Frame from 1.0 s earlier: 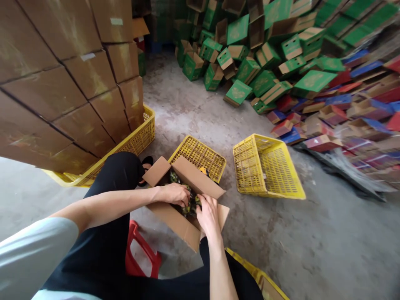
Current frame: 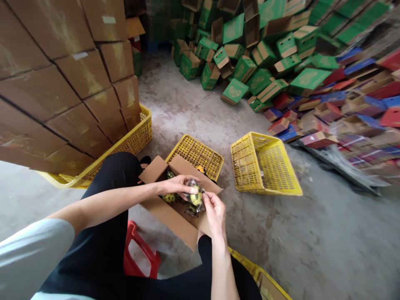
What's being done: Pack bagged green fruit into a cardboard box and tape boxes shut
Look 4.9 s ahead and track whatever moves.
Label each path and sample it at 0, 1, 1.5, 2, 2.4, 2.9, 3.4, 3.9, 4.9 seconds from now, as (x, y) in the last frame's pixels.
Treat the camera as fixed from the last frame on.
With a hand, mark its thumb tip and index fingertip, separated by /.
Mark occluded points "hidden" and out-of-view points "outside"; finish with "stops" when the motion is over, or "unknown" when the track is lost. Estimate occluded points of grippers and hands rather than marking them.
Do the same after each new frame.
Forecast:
green fruit in clear plastic bag: (195, 196) (195, 190) (199, 192) (198, 194) (196, 188) (199, 188) (198, 189) (201, 186) (201, 187)
left hand: (198, 191)/(200, 184) (198, 184)/(195, 181) (197, 192)/(199, 184) (197, 192)/(197, 181) (197, 181)/(194, 178) (196, 199)/(200, 182) (195, 200)/(198, 184) (198, 195)/(200, 168) (197, 193)/(200, 185)
right hand: (203, 193)/(201, 195) (204, 193)/(203, 187) (206, 194)/(206, 190) (210, 192)/(208, 189) (198, 195)/(201, 186) (205, 192)/(205, 191) (199, 193)/(202, 191) (204, 192)/(206, 186) (207, 192)/(211, 184)

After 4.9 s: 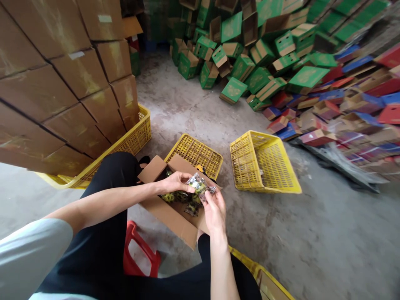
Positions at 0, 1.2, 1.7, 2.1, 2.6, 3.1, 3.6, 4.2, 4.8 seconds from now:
green fruit in clear plastic bag: (199, 186) (196, 182) (201, 186) (197, 191) (199, 193) (194, 185) (202, 190) (199, 196) (188, 214)
left hand: (196, 192)/(199, 184) (194, 172)/(194, 175) (196, 178)/(198, 178) (196, 181)/(193, 183) (198, 191)/(200, 184) (198, 197)/(190, 185) (198, 189)/(197, 180) (195, 182)/(192, 188) (182, 199)/(186, 197)
right hand: (206, 191)/(210, 182) (211, 190)/(211, 185) (206, 191)/(205, 187) (204, 190)/(203, 183) (206, 190)/(205, 188) (203, 190)/(205, 186) (208, 191)/(207, 185) (209, 191)/(212, 183) (196, 203)/(191, 204)

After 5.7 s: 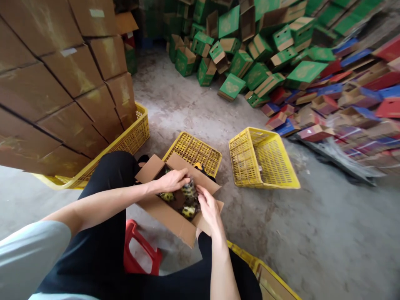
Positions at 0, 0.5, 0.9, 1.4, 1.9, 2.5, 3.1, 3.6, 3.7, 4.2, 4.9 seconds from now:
green fruit in clear plastic bag: (189, 190) (193, 188) (194, 185) (197, 189) (198, 190) (201, 190) (202, 188) (207, 188) (207, 187) (198, 188) (196, 187)
left hand: (189, 180)/(187, 180) (195, 174)/(194, 176) (194, 182)/(195, 181) (195, 190)/(198, 177) (197, 193)/(200, 185) (195, 187)/(195, 176) (193, 175)/(190, 174) (196, 178)/(193, 185) (196, 178)/(194, 186) (196, 183)/(197, 179) (197, 183)/(199, 182)
right hand: (199, 194)/(195, 186) (203, 190)/(203, 189) (204, 192)/(203, 186) (208, 188)/(205, 186) (211, 189)/(207, 188) (212, 188)/(211, 187) (218, 188)/(218, 191) (223, 189)/(224, 191) (223, 189)/(223, 191) (214, 187)/(210, 188) (208, 188)/(206, 189)

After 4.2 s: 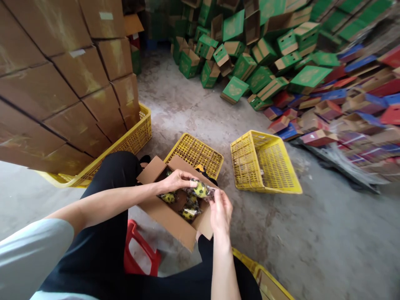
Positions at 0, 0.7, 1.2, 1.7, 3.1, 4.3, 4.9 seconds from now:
green fruit in clear plastic bag: (201, 190) (199, 189) (198, 188) (200, 188) (196, 189) (196, 182) (202, 188)
left hand: (198, 185)/(199, 181) (199, 185)/(201, 184) (197, 173)/(199, 187) (196, 188)/(202, 180) (194, 179)/(191, 182) (197, 172)/(195, 174) (198, 178)/(201, 182)
right hand: (216, 190)/(212, 190) (210, 190)/(208, 191) (208, 191)/(205, 190) (216, 191)/(212, 183) (204, 193)/(202, 185) (207, 191)/(209, 182) (215, 190)/(210, 190)

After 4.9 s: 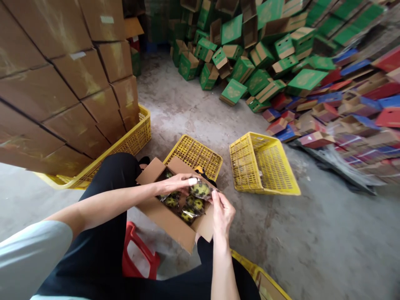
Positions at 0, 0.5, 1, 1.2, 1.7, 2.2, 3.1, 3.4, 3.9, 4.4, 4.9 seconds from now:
green fruit in clear plastic bag: (201, 190) (199, 190) (200, 184) (198, 183) (197, 189) (196, 190) (191, 217) stops
green fruit in clear plastic bag: (171, 201) (171, 201) (171, 201) (171, 201) (171, 201) (171, 201) (180, 199) (182, 199) (192, 198) (196, 190) (196, 186)
left hand: (197, 180)/(200, 183) (196, 177)/(190, 190) (196, 176)/(197, 180) (196, 176)/(197, 173) (196, 173)/(200, 180) (197, 180)/(194, 188) unknown
right hand: (214, 191)/(209, 191) (214, 191)/(209, 192) (215, 192)/(218, 181) (205, 194)/(210, 180) (209, 192)/(204, 198) (207, 192)/(207, 184) (198, 215)/(193, 206) (193, 215)/(186, 212) (202, 192)/(199, 192) (213, 190)/(210, 190) (212, 192)/(212, 183)

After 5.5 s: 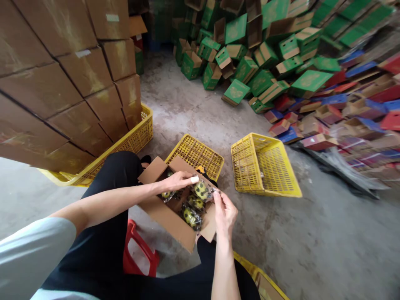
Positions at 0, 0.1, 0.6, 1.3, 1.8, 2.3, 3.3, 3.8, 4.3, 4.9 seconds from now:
green fruit in clear plastic bag: (202, 191) (201, 193) (199, 192) (197, 187) (199, 191) (201, 197) (189, 198) (194, 193) (197, 192) (198, 188)
left hand: (200, 180)/(196, 185) (200, 182)/(200, 184) (198, 176)/(196, 185) (198, 174)/(197, 177) (201, 187)/(201, 189) (184, 186)/(186, 187) (178, 188)/(177, 187) (199, 184)/(196, 185) (199, 180)/(193, 182) (200, 185)/(199, 187)
right hand: (215, 192)/(212, 190) (215, 192)/(212, 187) (215, 190)/(211, 192) (202, 196)/(204, 184) (210, 191)/(205, 205) (209, 195)/(209, 197) (193, 200)/(193, 191) (198, 193)/(199, 186) (206, 191)/(202, 192) (210, 190)/(205, 191)

